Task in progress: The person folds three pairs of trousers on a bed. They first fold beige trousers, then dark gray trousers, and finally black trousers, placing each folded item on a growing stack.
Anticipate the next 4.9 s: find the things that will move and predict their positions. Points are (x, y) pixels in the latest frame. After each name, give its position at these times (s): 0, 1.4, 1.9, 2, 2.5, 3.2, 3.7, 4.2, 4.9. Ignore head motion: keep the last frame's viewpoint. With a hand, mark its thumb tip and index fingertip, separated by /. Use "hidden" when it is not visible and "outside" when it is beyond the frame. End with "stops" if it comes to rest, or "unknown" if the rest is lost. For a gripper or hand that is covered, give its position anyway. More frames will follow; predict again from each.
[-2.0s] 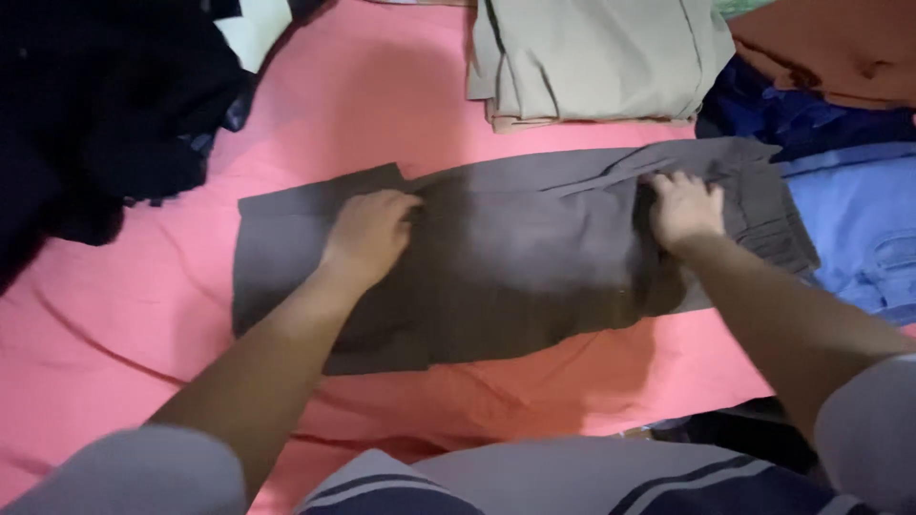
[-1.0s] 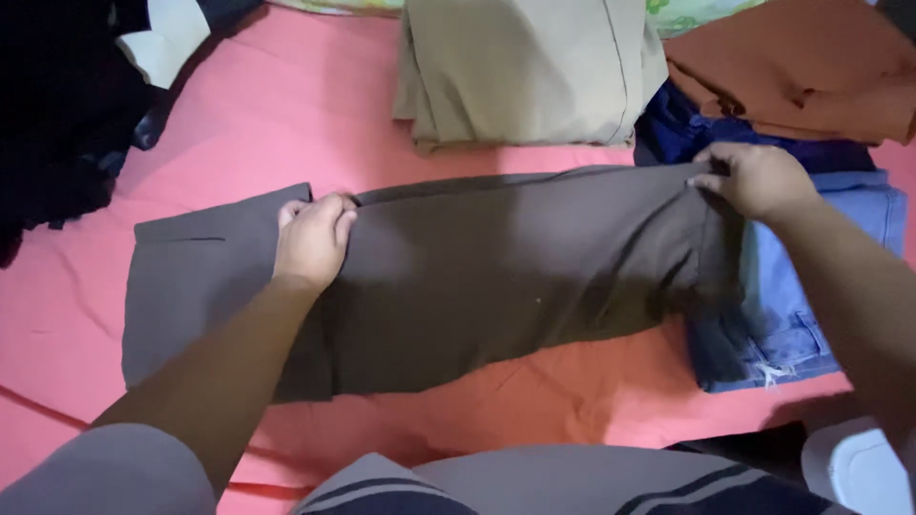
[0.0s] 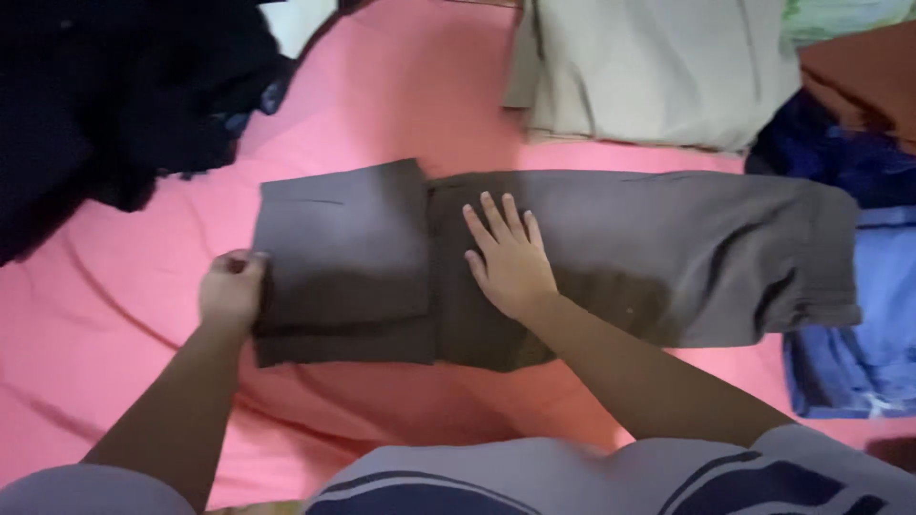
dark gray trousers: (565, 260) (658, 257) (628, 262) (617, 262) (659, 262) (588, 255) (646, 263) (707, 275) (672, 280)
left hand: (260, 257)/(249, 261) (603, 259)/(609, 205) (483, 242)/(470, 241) (488, 234)/(481, 239) (510, 219)/(504, 231) (438, 210)/(447, 222) (566, 137)/(569, 150) (815, 180)/(788, 177) (583, 267)/(576, 274)
right hand: (473, 255)/(473, 207) (641, 228)/(631, 193) (634, 248)/(634, 218) (629, 256)/(633, 225) (497, 371)/(511, 289) (476, 349)/(465, 284) (627, 308)/(628, 276) (800, 332)/(777, 309) (748, 276)/(730, 273)

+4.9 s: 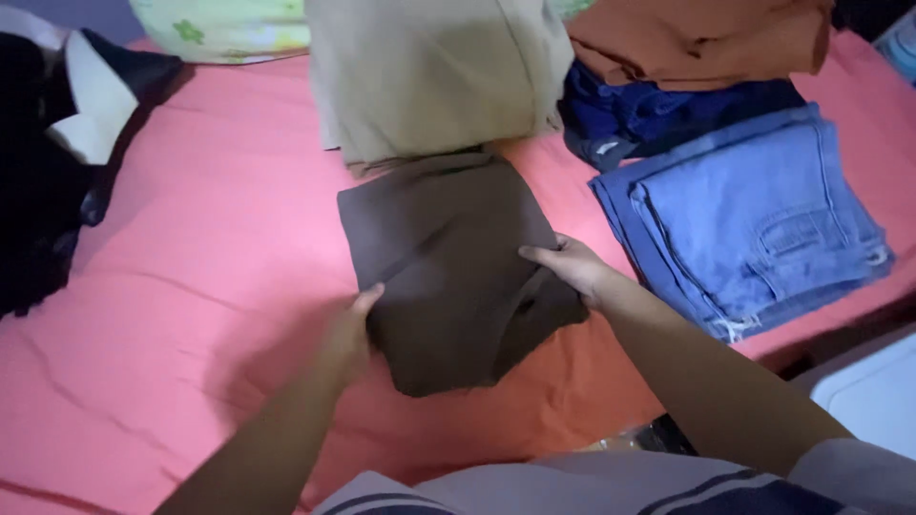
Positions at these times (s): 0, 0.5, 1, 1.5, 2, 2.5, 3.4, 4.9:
dark gray trousers: (458, 272) (359, 370) (298, 415) hidden outside outside hidden hidden
left hand: (376, 287)/(385, 291) (413, 397)/(417, 406) (388, 260)/(368, 267) (377, 236)/(396, 247) outside/(338, 5) (402, 58)/(380, 7) (240, 295)/(200, 258) outside
right hand: (524, 244)/(519, 243) (487, 249)/(470, 220) (514, 302)/(524, 299) (519, 246)/(512, 223) (484, 8)/outside (449, 45)/outside (398, 148)/(393, 102) outside

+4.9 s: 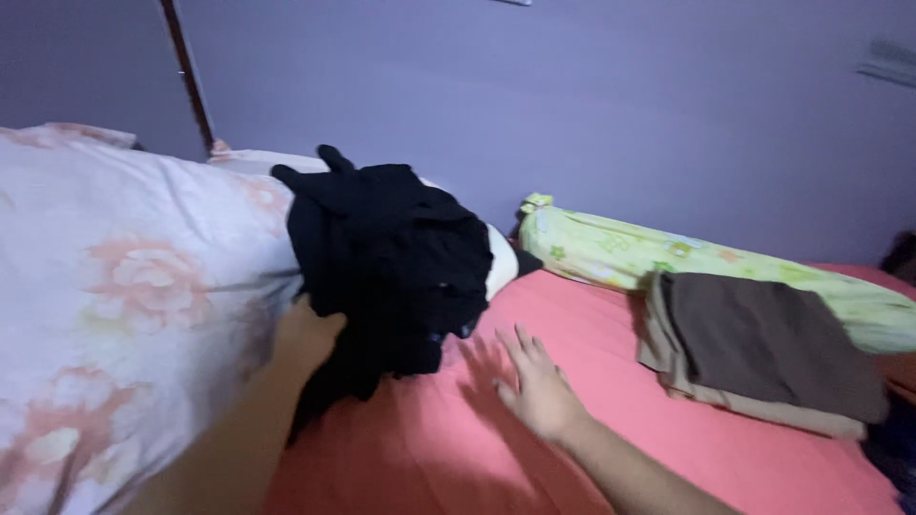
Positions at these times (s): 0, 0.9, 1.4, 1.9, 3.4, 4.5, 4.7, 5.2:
black drawstring trousers: (401, 257) (458, 291) (601, 391) (627, 444) (626, 418) (457, 451) (470, 443) (505, 505)
black garment: (343, 365) (399, 433) (357, 419) hidden hidden (391, 226) stops
left hand: (342, 320)/(321, 301) (413, 420)/(354, 338) (332, 335)/(288, 306) unknown
right hand: (497, 389)/(500, 328) (527, 304)/(501, 301) (747, 385)/(716, 355) outside/(893, 481) (674, 454)/(680, 428) (559, 369)/(562, 359) (591, 406)/(579, 376) (635, 424)/(629, 440)

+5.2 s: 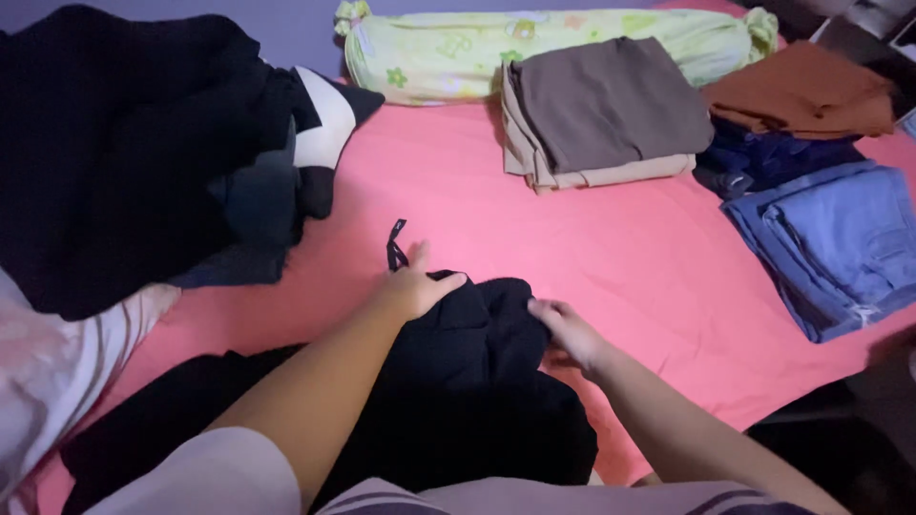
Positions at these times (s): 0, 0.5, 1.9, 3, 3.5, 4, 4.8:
black drawstring trousers: (437, 408) (454, 372) (396, 404) (387, 405) (443, 368) (494, 335) (506, 245)
left hand: (456, 281)/(416, 238) (345, 254)/(352, 257) (546, 294)/(532, 271) (508, 339)/(497, 292) (514, 361)/(501, 292) (454, 384)/(408, 321) (401, 332)/(378, 272)
right hand: (531, 303)/(532, 317) (601, 279)/(591, 240) (563, 248)/(543, 253) (631, 316)/(604, 304) (594, 244)/(588, 230) (681, 221)/(684, 205) (701, 191)/(725, 167)

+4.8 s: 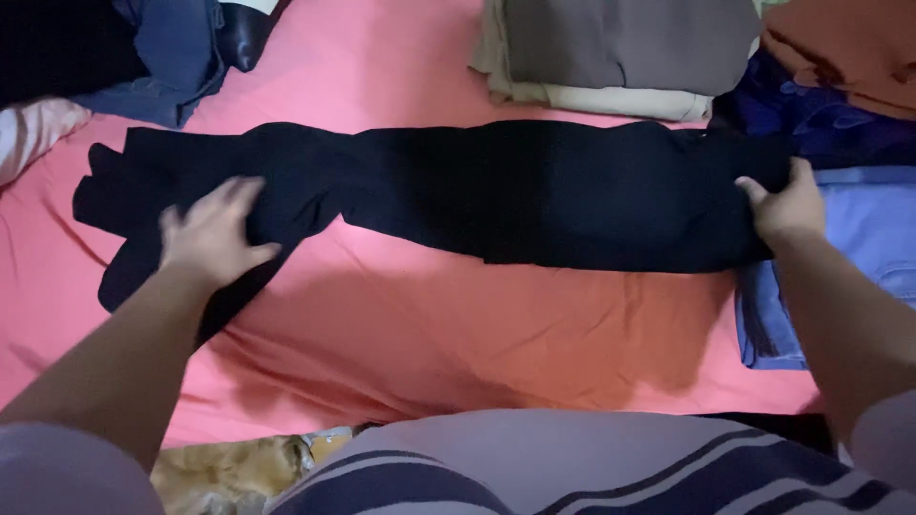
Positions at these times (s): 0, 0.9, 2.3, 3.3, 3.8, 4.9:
black drawstring trousers: (437, 189) (379, 197) (338, 208) (361, 217) (335, 219) (326, 239)
left hand: (273, 258)/(257, 182) (16, 183)/(19, 168) (13, 192)/(23, 181) (122, 140)/(135, 144) (115, 201)/(156, 167) (108, 243)/(124, 223)
right hand: (737, 182)/(787, 158) (429, 241)/(420, 166) (468, 298)/(427, 267) (453, 225)/(443, 186) (501, 196)/(494, 166) (532, 220)/(514, 172)

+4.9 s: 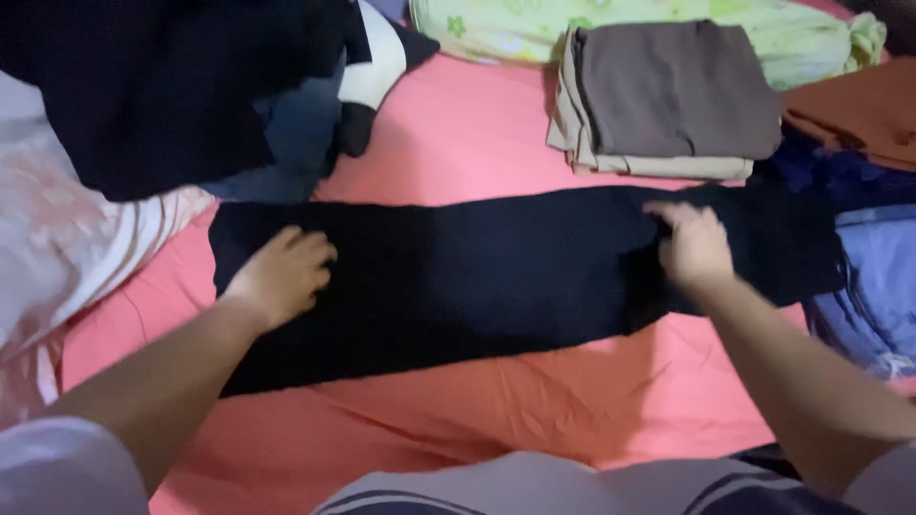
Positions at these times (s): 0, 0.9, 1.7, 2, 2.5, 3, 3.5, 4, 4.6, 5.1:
black drawstring trousers: (508, 275) (513, 268) (525, 268) (520, 264) (524, 254) (500, 261) (534, 250) (568, 243) (610, 241) (567, 238)
left hand: (311, 296)/(322, 278) (260, 348)/(267, 331) (220, 254)/(203, 263) (233, 282)/(209, 280) (268, 263)/(284, 281) (195, 268)/(187, 243) (563, 313)/(583, 276) (647, 259)/(611, 239) (648, 275)/(636, 241) (664, 258)/(659, 212)
right hand: (669, 243)/(648, 206) (631, 313)/(623, 274) (513, 342)/(489, 310) (496, 344)/(467, 317) (458, 283)/(459, 239) (611, 300)/(616, 253) (719, 288)/(736, 255) (802, 248)/(834, 229) (842, 254)/(859, 216) (681, 234)/(686, 195)

